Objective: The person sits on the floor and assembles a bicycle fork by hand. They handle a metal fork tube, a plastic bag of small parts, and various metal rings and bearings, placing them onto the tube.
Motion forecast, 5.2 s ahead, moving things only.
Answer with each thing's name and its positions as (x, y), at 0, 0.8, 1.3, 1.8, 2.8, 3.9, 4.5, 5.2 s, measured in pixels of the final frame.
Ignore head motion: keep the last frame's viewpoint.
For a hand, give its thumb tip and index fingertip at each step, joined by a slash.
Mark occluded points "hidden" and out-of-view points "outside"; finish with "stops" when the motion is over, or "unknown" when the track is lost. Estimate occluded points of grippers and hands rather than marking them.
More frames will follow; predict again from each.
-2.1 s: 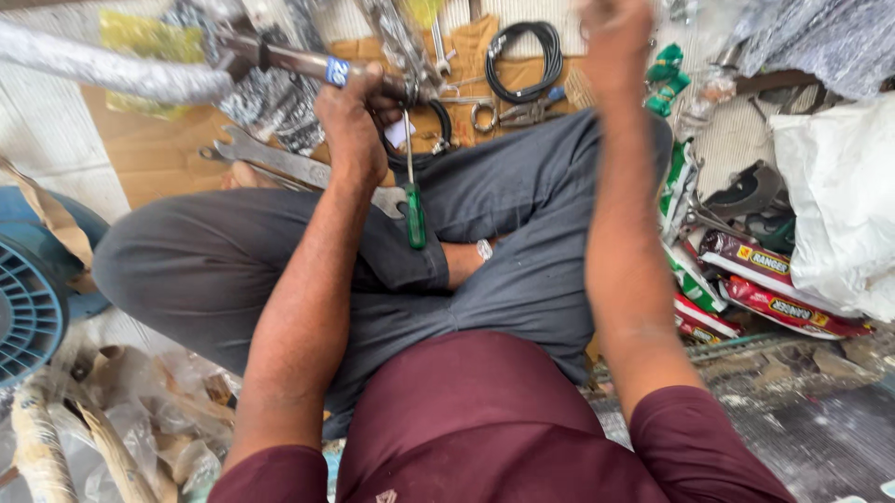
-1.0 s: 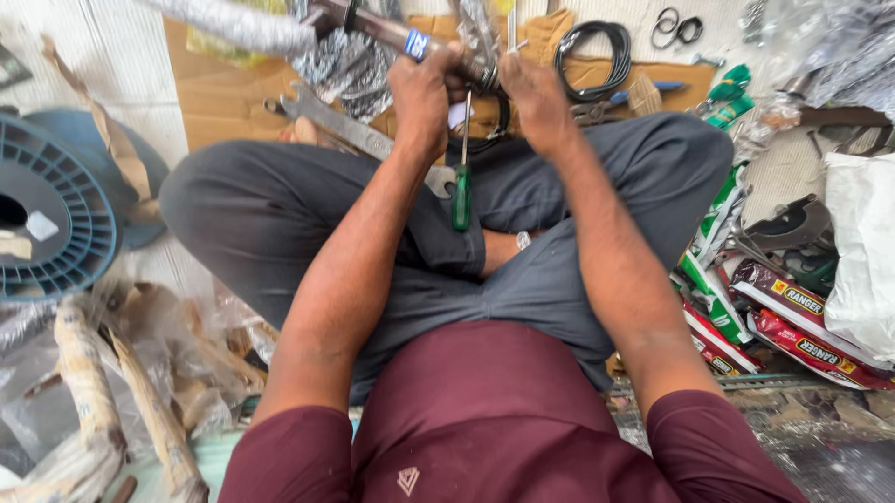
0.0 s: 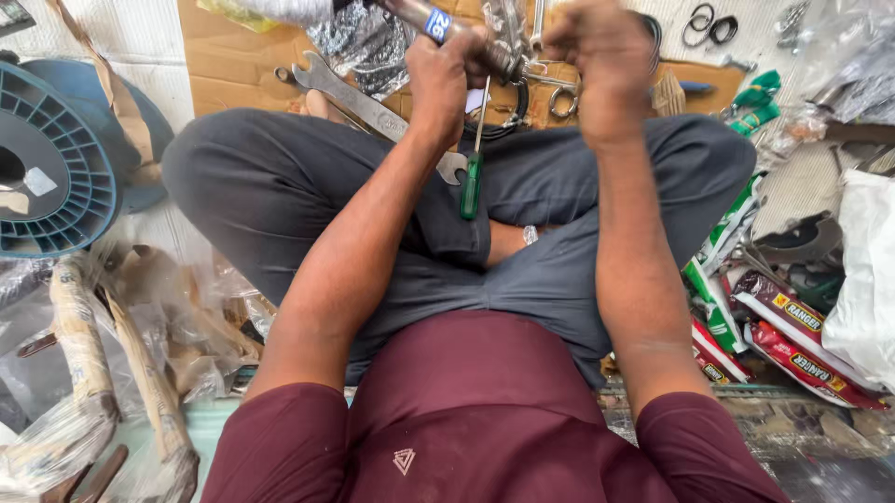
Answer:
bicycle fork with wrapped blades: (357, 3) outside outside outside outside outside outside outside
black threaded headset ring: (513, 67) (520, 72) (523, 74) (526, 79) (527, 65) (557, 65) stops
left hand: (467, 44)/(466, 57) (472, 41)/(471, 49) (481, 29)/(480, 38) (482, 47)/(480, 57) (475, 34)/(469, 45) (473, 32)/(468, 37) (471, 23)/(475, 19) outside
right hand: (594, 23)/(563, 27) (656, 77)/(594, 61) (534, 64)/(519, 61) (587, 30)/(572, 55) (575, 45)/(561, 22) (572, 36)/(555, 28) (507, 112)/(498, 104) (564, 48)/(571, 0)

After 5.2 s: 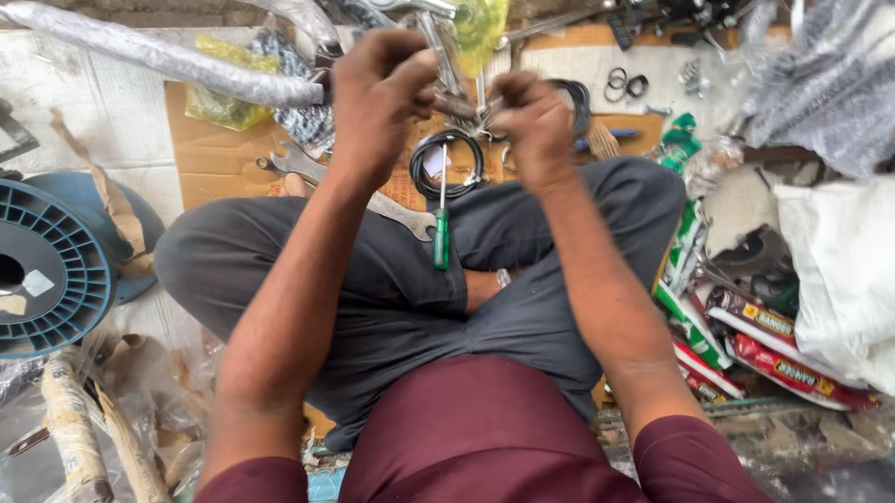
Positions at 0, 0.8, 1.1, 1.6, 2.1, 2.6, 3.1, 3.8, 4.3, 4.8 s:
silver ball bearing ring: (489, 117) (479, 51) (477, 48) (471, 32) (477, 64) (473, 57) (471, 63) stops
left hand: (423, 55)/(422, 45) (463, 48)/(467, 52) (458, 39)/(466, 40) (462, 50)/(465, 49) (465, 57)/(470, 68) (448, 44)/(465, 59) (451, 43)/(463, 62) (456, 58)/(470, 64) (445, 44)/(465, 60) (456, 51)/(473, 73)
right hand: (493, 119)/(492, 82) (504, 52)/(496, 30) (504, 50)/(491, 32) (478, 49)/(475, 32) (490, 52)/(485, 49) (484, 50)/(485, 44) (488, 53)/(481, 50) (485, 49)/(483, 41) (487, 58)/(484, 51) (481, 53)/(483, 42)

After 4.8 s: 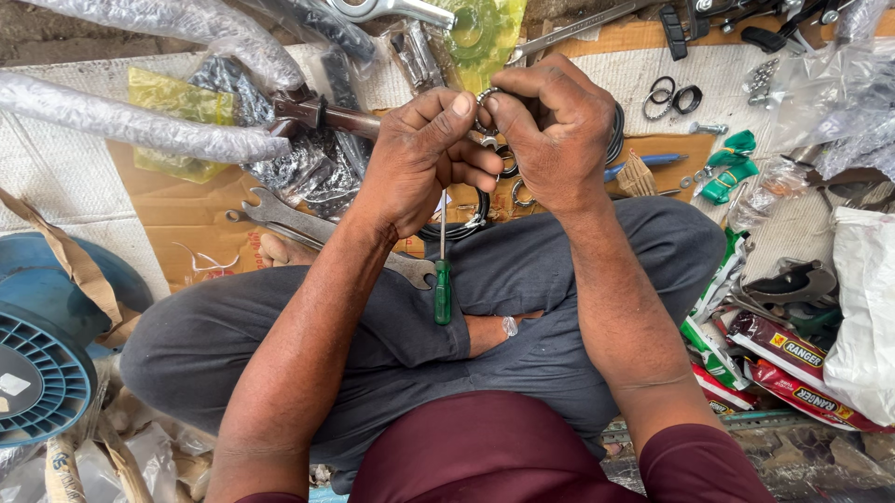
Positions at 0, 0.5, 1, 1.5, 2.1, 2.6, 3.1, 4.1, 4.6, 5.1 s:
silver ball bearing ring: (489, 110) (486, 95) (499, 98) (568, 173) (529, 150) (512, 123) (513, 92) (487, 129) (488, 105) (486, 115)
left hand: (459, 100)/(483, 120) (454, 91)/(472, 91) (469, 95)/(484, 97) (528, 163)/(551, 169) (490, 140)/(523, 155) (477, 113)/(500, 134) (474, 104)/(495, 89) (461, 122)/(482, 94) (471, 118)/(474, 73) (470, 120)/(482, 87)
right hand: (494, 92)/(497, 79) (493, 86)/(503, 79) (522, 94)/(516, 72) (600, 165)/(596, 134) (548, 128)/(540, 110) (527, 97)/(524, 86) (548, 95)/(545, 64) (510, 124)/(498, 100) (518, 109)/(505, 79) (501, 104)/(500, 91)

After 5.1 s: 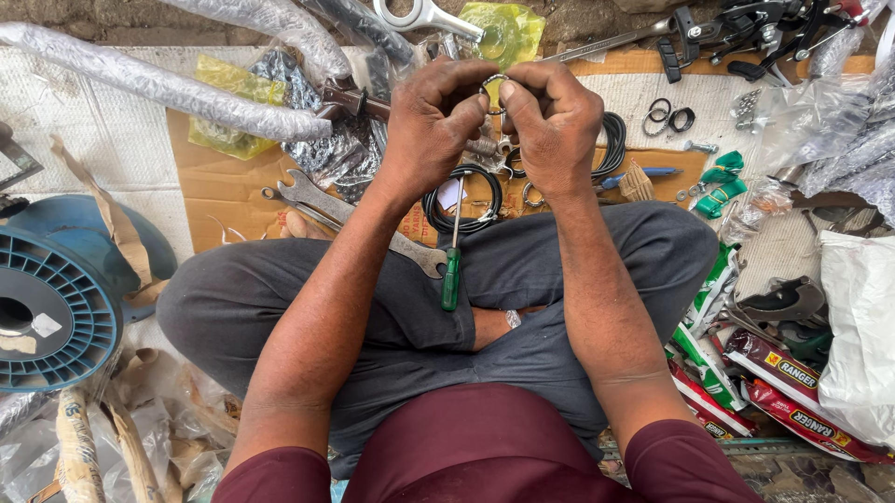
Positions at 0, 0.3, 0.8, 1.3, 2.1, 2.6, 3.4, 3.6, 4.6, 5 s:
silver ball bearing ring: (495, 95) (495, 97) (503, 93) (501, 84) (493, 86) (489, 93) (493, 76) (449, 77) (455, 69) (479, 77)
long steel spanner: (604, 45) (604, 45) (604, 45) (604, 45) (604, 45) (604, 45) (604, 45) (604, 45) (623, 125) (636, 100)
left hand: (481, 97)/(493, 70) (481, 100)/(495, 76) (489, 99)/(501, 72) (467, 88)/(486, 59) (468, 79)/(479, 52) (479, 81)/(479, 71) (453, 61)/(459, 62) (437, 50)/(458, 55) (463, 68)/(465, 50) (428, 51)/(478, 50)
right hand: (509, 86)/(508, 76) (507, 87)/(508, 75) (514, 85)/(512, 75) (518, 88)/(515, 60) (510, 96)/(506, 76) (499, 101)/(496, 86) (497, 92)/(501, 75) (501, 101)/(507, 70) (638, 110)/(626, 97) (561, 49)/(558, 51)

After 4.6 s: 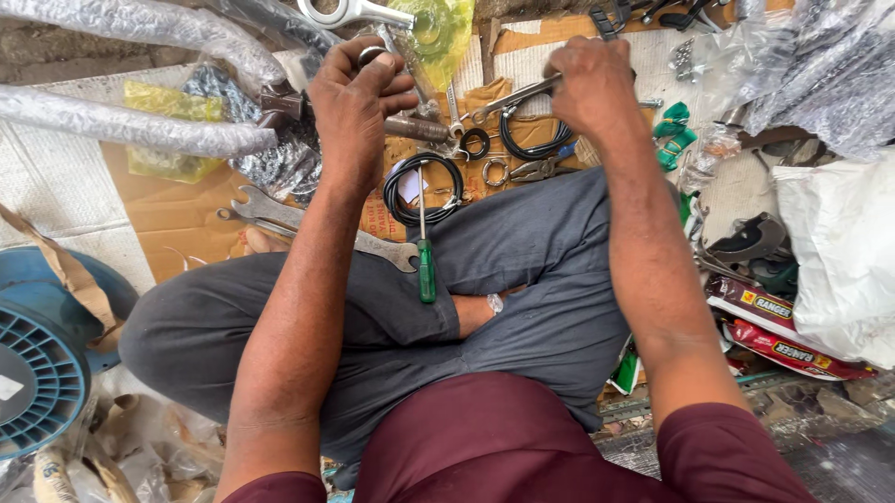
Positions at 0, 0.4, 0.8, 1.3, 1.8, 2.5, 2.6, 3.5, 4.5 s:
silver ball bearing ring: (375, 61) (399, 66) (412, 71) (427, 93) (436, 102) (432, 90) (430, 91) (409, 95) (409, 74)
long steel spanner: (538, 88) (542, 64) stops
left hand: (381, 59)/(382, 42) (341, 46)/(395, 41) (352, 50)/(407, 46) (416, 94)/(427, 63) (433, 99)/(440, 83) (429, 89)/(423, 73) (425, 91)/(425, 79) (410, 86)/(412, 61) (391, 81)/(397, 54)
right hand: (566, 81)/(553, 70) (482, 33)/(479, 35) (492, 35)/(488, 40) (482, 52)/(489, 58) (442, 94)/(447, 84) (464, 53)/(463, 58) (494, 35)/(490, 39) (428, 87)/(429, 85) (408, 95)/(409, 86)

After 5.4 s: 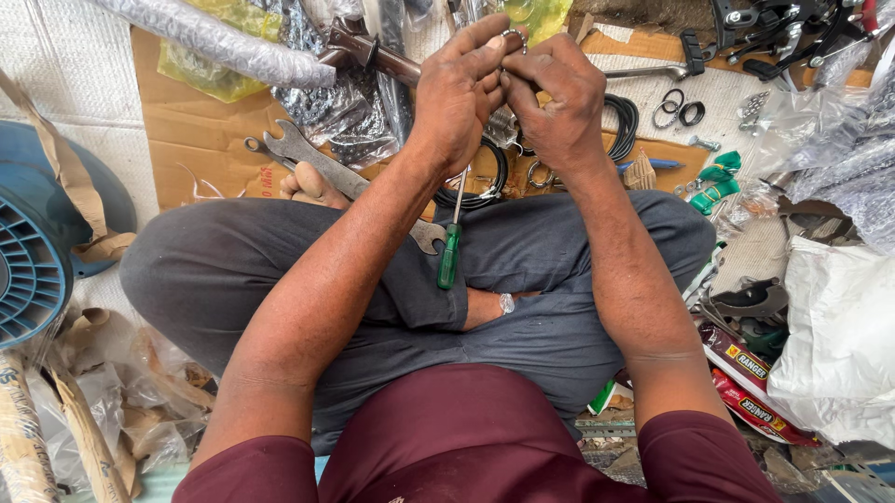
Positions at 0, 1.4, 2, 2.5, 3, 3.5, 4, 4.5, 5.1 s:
silver ball bearing ring: (510, 46) (525, 61) (504, 48) (509, 46) (504, 63) (482, 84) (487, 89) (492, 93) (486, 89)
left hand: (487, 43)/(502, 17) (523, 72)/(526, 32) (475, 26)/(501, 21) (479, 30)/(502, 11) (474, 27)/(500, 19) (440, 19)/(500, 14) (456, 20)/(503, 18) (488, 35)/(512, 14) (449, 21)/(499, 11)
right hand: (505, 72)/(507, 64) (513, 78)/(525, 75) (492, 76)/(503, 60) (506, 69)/(523, 39) (511, 61)/(522, 50) (504, 99)/(506, 83) (504, 59)/(509, 50) (511, 70)/(521, 62) (518, 64)/(530, 63)

